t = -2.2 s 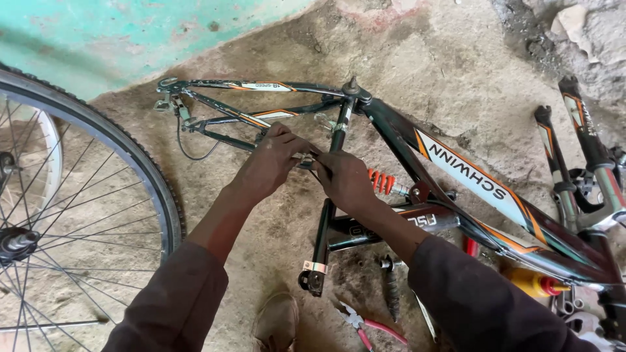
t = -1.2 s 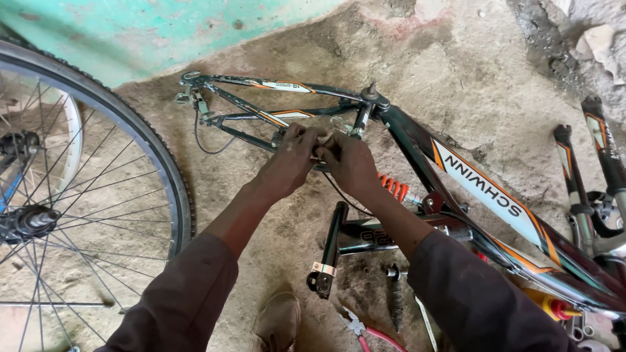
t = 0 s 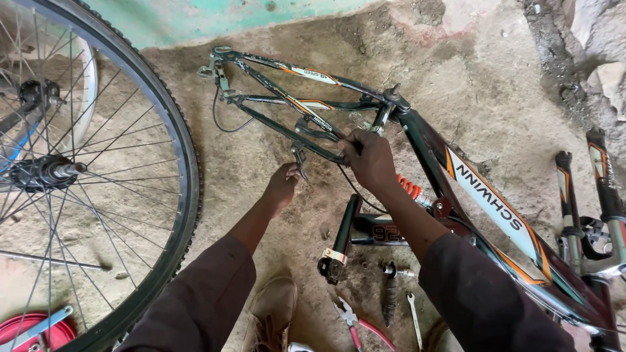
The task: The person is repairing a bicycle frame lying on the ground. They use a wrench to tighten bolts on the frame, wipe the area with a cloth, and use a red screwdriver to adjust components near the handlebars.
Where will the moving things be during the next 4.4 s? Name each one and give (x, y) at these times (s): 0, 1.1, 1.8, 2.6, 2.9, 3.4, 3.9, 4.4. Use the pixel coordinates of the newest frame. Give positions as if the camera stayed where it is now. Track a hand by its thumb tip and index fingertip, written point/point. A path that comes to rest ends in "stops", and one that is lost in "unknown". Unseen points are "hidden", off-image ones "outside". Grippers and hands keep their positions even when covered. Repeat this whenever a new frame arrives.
brake cable with metal guide tube: (342, 147) (342, 143) (365, 166) stops
left hand: (296, 174)/(298, 164) (305, 174)/(306, 166) (291, 152)/(286, 156) (334, 148)/(312, 145) (322, 136)/(320, 153) (323, 232)/(320, 229) (327, 238)/(324, 232) (305, 228)/(303, 226)
right hand: (341, 142)/(344, 150) (341, 140)/(345, 149) (444, 210)/(437, 210) (409, 318)/(404, 310) (439, 302)/(435, 299) (443, 288)/(440, 286) (395, 264)/(393, 265) (357, 251)/(355, 239)

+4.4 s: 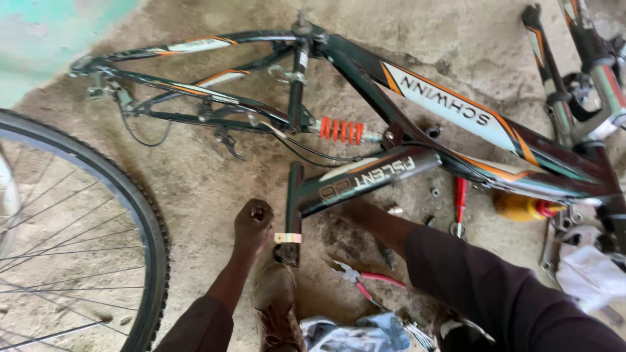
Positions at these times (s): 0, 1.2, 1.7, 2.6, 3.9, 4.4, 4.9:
small metal cable clamp bolt: hidden (247, 174) (258, 177) (255, 166) (262, 168) hidden hidden
black V-brake arm: (229, 144) (229, 144) (229, 144) (243, 146) (244, 146) (248, 146) (254, 148)
left hand: (272, 213)/(269, 212) (243, 175)/(243, 169) (254, 177)/(251, 175) (248, 167)/(259, 163) (252, 164)/(259, 159) (255, 170)/(260, 161) (263, 167)/(266, 162)
right hand: (334, 214)/(329, 203) (262, 187)/(257, 172) (269, 179)/(268, 174) (275, 159)/(270, 164) (274, 155)/(270, 161) (289, 259)/(288, 257) (297, 202)/(300, 188)

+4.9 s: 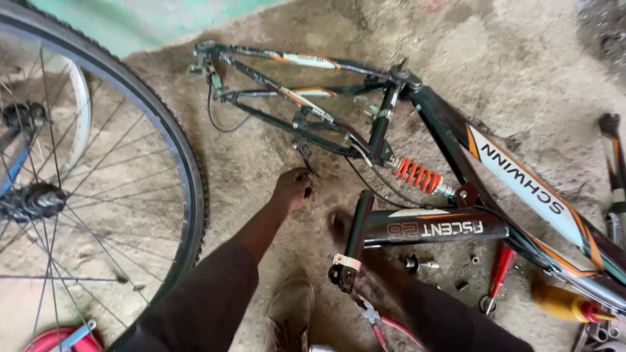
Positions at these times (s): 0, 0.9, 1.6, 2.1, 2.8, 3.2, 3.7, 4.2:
right hand: (328, 220)/(334, 207) (316, 182)/(317, 182) (324, 180)/(323, 174) stops

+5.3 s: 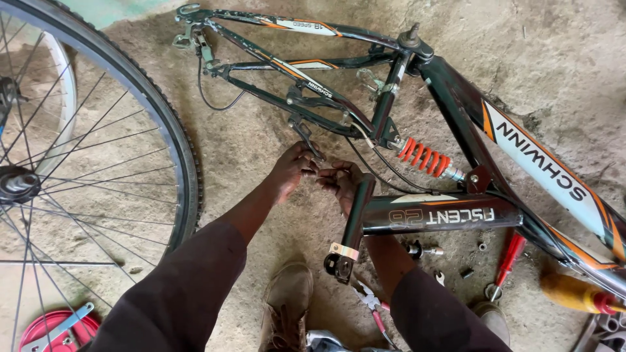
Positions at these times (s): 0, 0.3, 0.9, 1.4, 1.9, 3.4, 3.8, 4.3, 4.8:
left hand: (310, 152)/(316, 148) (310, 155)/(317, 150) (317, 162)/(317, 150) (313, 160)/(318, 151) (319, 163)/(319, 151) (320, 162)/(319, 150) (324, 162)/(318, 151) (323, 162)/(318, 152) (317, 155)/(316, 147)
right hand: (342, 171)/(338, 164) (338, 172)/(338, 163) (336, 161)/(332, 161) (339, 167)/(338, 160) (334, 166)/(332, 163) (336, 166)/(334, 160) (331, 160)/(328, 154) (329, 157)/(325, 155) (336, 146)/(336, 149)

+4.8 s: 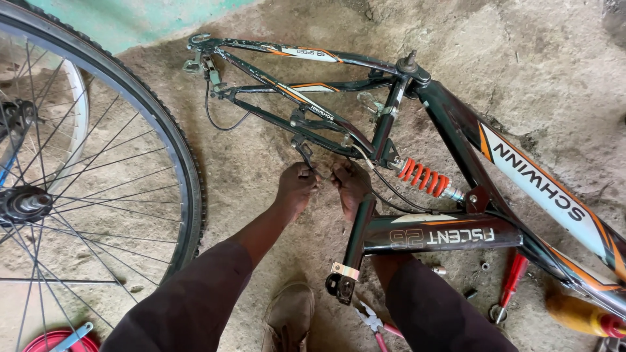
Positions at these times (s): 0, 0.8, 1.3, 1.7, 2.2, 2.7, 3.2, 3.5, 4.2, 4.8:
small metal cable clamp bolt: (317, 180) (315, 173) (303, 179) (305, 176) (308, 173) (309, 170) (310, 170) (309, 170) (323, 175) (317, 172)
brake cable with metal guide tube: (366, 158) (367, 156) (368, 155) (366, 154) (365, 153) (365, 152) (365, 153) (365, 154) (360, 151) (350, 137)
left hand: (317, 174)/(317, 166) (312, 170)/(313, 165) (303, 176)/(303, 168) (303, 176)/(303, 168) (306, 176)/(307, 167) (307, 174)/(309, 164) (308, 175)/(311, 166) (307, 176)/(310, 168) (325, 179)/(325, 171) (310, 164)/(316, 169)
right hand: (336, 166)/(336, 168) (322, 167)/(324, 161) (330, 160)/(327, 152) (319, 162)/(318, 164) (320, 163)/(318, 164) (319, 162)/(317, 163) (319, 164)/(319, 166) (318, 165)/(318, 169) (343, 305)/(338, 304) (355, 178)/(346, 178)

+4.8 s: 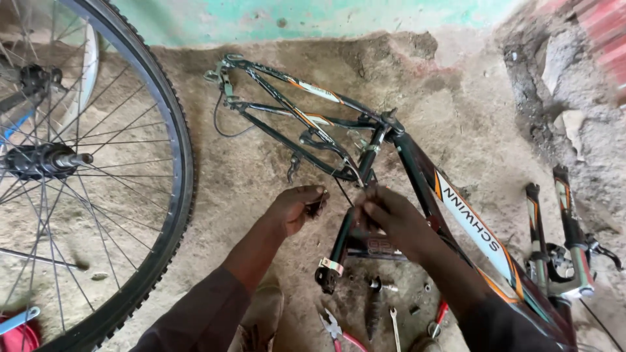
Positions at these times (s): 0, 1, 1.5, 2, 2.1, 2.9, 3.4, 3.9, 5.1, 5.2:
right hand: (367, 204)/(360, 203) (341, 194)/(335, 188) (333, 191)/(331, 184) (341, 194)/(336, 183) (345, 191)/(336, 183) (332, 195)/(332, 187) (332, 191)/(329, 185) (332, 191)/(334, 185) (332, 272)/(331, 269) (325, 245)/(323, 243)

